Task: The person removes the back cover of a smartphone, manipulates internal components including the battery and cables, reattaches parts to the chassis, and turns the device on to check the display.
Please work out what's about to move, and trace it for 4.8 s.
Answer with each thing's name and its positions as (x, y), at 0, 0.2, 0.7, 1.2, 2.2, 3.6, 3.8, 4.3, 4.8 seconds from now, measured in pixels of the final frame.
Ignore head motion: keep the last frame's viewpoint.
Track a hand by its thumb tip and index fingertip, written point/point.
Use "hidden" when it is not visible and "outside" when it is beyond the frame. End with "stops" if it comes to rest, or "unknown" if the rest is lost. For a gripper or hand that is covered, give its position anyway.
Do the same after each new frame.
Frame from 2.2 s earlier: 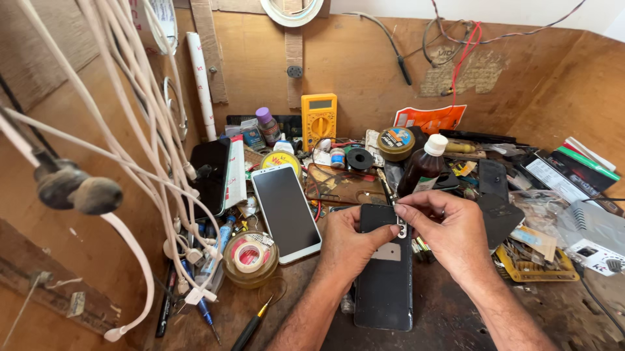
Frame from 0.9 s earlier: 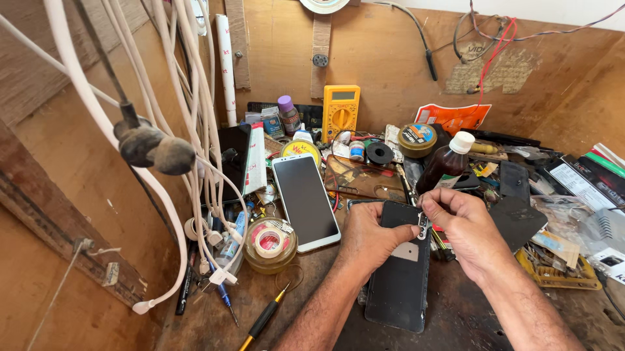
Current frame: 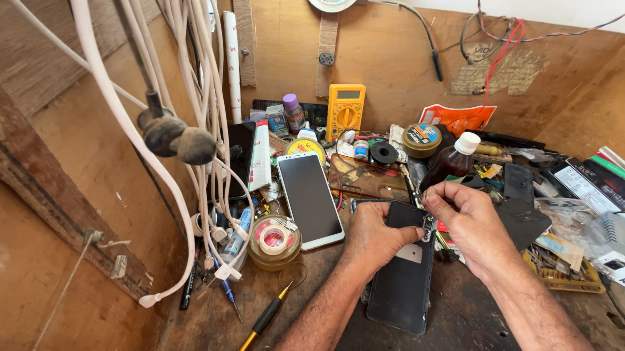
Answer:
right hand: (426, 196)/(422, 204) (427, 194)/(422, 203) (439, 170)/(434, 180) (471, 188)/(470, 185) (406, 203)/(407, 202) (421, 206)/(422, 196) (425, 187)/(427, 182) (399, 205)/(407, 203) (411, 206)/(406, 196)

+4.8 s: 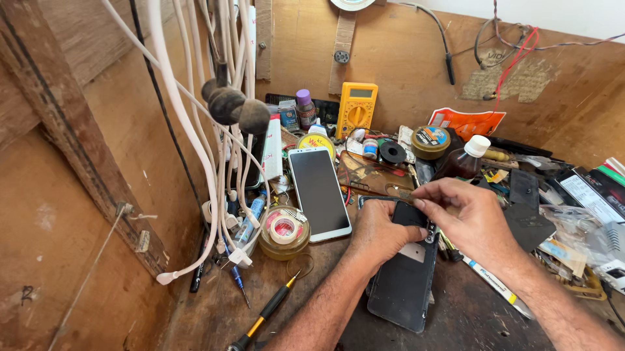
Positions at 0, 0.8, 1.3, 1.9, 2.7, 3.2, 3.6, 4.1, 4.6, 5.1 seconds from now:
blue phone back cover with black inner side: (406, 266) (400, 267) (400, 266) (396, 265) (396, 264) (394, 248) (370, 233) (380, 234) (414, 251) (424, 248)
left hand: (424, 236)/(415, 227) (423, 239)/(415, 220) (404, 217)/(410, 219) (402, 217)/(410, 219) (403, 214)/(412, 218) (402, 202)/(414, 208) (398, 198)/(434, 207) (409, 202)/(429, 208) (397, 195)/(394, 201) (399, 195)/(393, 199)
right hand: (422, 206)/(418, 196) (417, 207)/(408, 196) (415, 204)/(413, 199) (431, 202)/(435, 207) (445, 200)/(440, 195) (478, 208)/(471, 202) (481, 222)/(480, 214) (469, 231)/(462, 218) (456, 210)/(437, 219) (446, 194)/(433, 202)

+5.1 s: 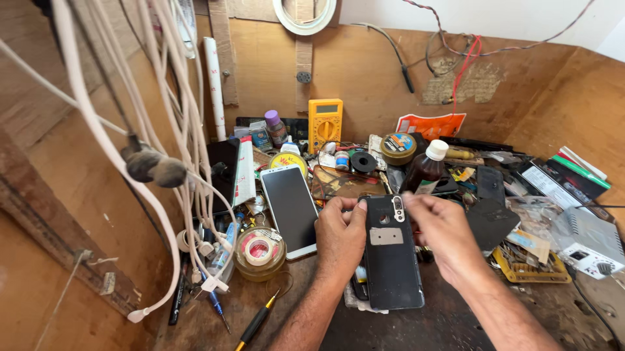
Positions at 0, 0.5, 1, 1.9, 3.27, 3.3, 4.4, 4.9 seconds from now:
blue phone back cover with black inner side: (392, 252) (393, 250) (401, 238) (367, 221) (360, 217) stops
left hand: (363, 203)/(359, 208) (343, 194)/(363, 202) (383, 230)/(381, 222) (374, 229)/(377, 217) (370, 221)/(370, 210) stops
right hand: (406, 198)/(397, 206) (402, 207)/(398, 207) (416, 198)/(413, 196) (404, 242)/(402, 231) (409, 238)/(410, 238) (407, 237)/(409, 240) (399, 241)/(398, 244) (409, 249)/(402, 238)

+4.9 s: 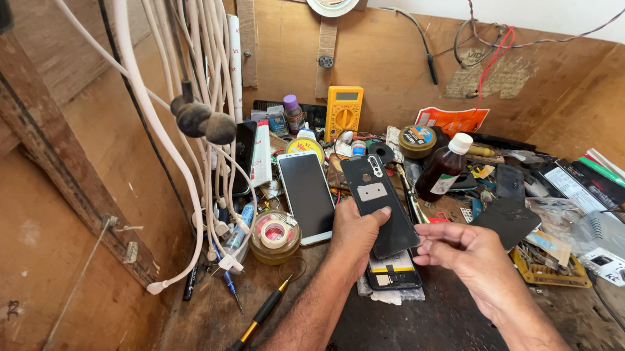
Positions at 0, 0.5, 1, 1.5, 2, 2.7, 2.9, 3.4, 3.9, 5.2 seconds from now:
blue phone back cover with black inner side: (379, 207) (393, 204) (410, 221) (429, 213) (432, 212) (434, 219) (431, 229) (430, 239) (426, 251) (419, 243)
left hand: (388, 209)/(389, 199) (393, 208)/(394, 205) (391, 211)/(392, 204) (401, 229)/(401, 221) (400, 251)/(405, 227) (385, 207)/(388, 202) (388, 206)/(393, 194) (390, 210)/(393, 197) (391, 213)/(395, 202) (384, 208)/(390, 196)
right hand: (427, 243)/(419, 231) (428, 232)/(423, 231) (434, 233)/(424, 238) (447, 222)/(441, 228) (452, 223)/(443, 227) (430, 251)/(426, 274) (465, 258)/(468, 273) (438, 209)/(439, 203) (424, 215)/(425, 216) (441, 230)/(436, 231)

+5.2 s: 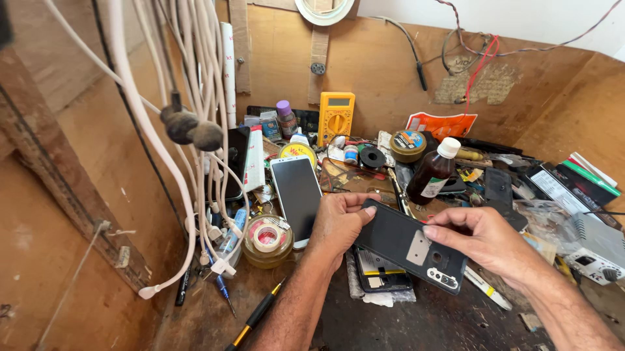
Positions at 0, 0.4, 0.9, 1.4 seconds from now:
blue phone back cover with black inner side: (409, 245) (407, 241) (413, 254) (417, 259)
right hand: (431, 232)/(426, 233) (446, 233)/(432, 225) (405, 217)/(407, 222) (389, 211)/(397, 215)

